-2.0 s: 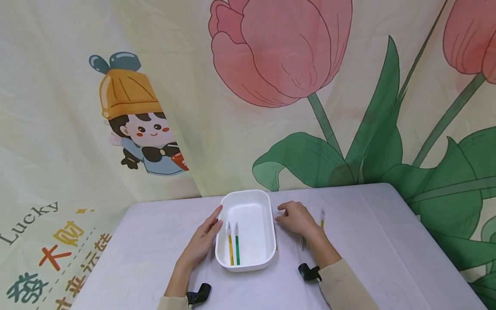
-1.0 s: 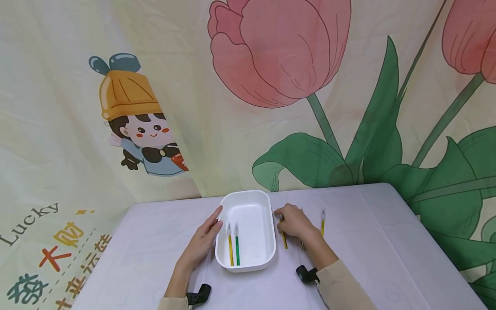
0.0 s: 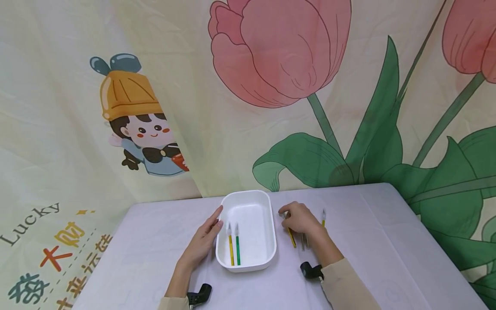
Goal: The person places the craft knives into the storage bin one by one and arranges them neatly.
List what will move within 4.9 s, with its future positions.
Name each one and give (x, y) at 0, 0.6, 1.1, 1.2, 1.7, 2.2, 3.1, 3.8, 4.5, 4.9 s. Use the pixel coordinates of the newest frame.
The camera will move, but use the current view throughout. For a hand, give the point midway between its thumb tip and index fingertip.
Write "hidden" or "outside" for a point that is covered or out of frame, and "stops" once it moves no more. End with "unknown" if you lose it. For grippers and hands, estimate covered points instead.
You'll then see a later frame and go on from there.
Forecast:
gold craft knife: (290, 230) (278, 220) (270, 220) (265, 220) (257, 222) (248, 228) (244, 243) (241, 245) stops
right hand: (268, 217) (259, 204) (249, 203) (246, 204) (239, 208) (231, 214) (227, 231) (228, 232) (227, 222) (233, 214)

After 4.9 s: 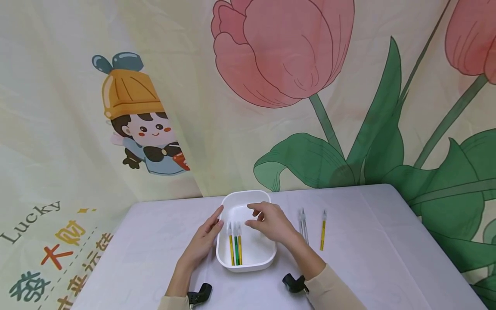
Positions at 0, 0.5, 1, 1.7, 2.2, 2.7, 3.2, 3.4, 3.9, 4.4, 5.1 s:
right hand: (234, 213) (246, 205) (259, 198) (269, 198) (273, 200) (278, 204) (280, 206) (280, 207) (280, 209) (280, 214) (279, 218)

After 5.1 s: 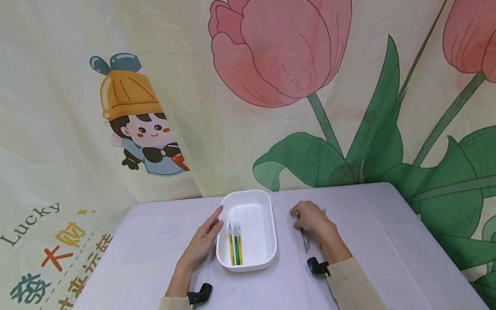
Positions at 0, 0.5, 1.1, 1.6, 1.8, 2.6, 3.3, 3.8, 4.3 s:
silver craft knife: (302, 232) (302, 233) (299, 232) (296, 229) (295, 228) (291, 225) (283, 222) (277, 222) (269, 223)
right hand: (278, 218) (279, 219) (276, 214) (274, 210) (273, 209) (269, 205) (263, 202) (258, 201) (251, 200)

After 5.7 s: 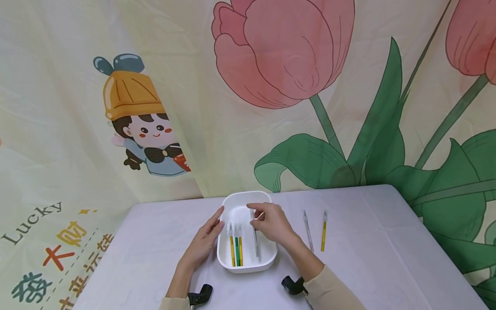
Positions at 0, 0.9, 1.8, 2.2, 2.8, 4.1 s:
silver craft knife: (255, 234) (249, 242) (246, 245) stops
right hand: (236, 212) (230, 220) (227, 225) (227, 226) stops

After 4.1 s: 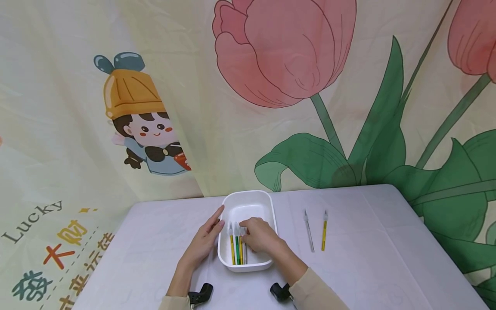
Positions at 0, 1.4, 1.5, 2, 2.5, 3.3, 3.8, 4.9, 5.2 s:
right hand: (228, 229) (227, 221) (227, 220) (231, 214) (238, 208) (254, 201) (262, 197) (276, 195) (279, 195)

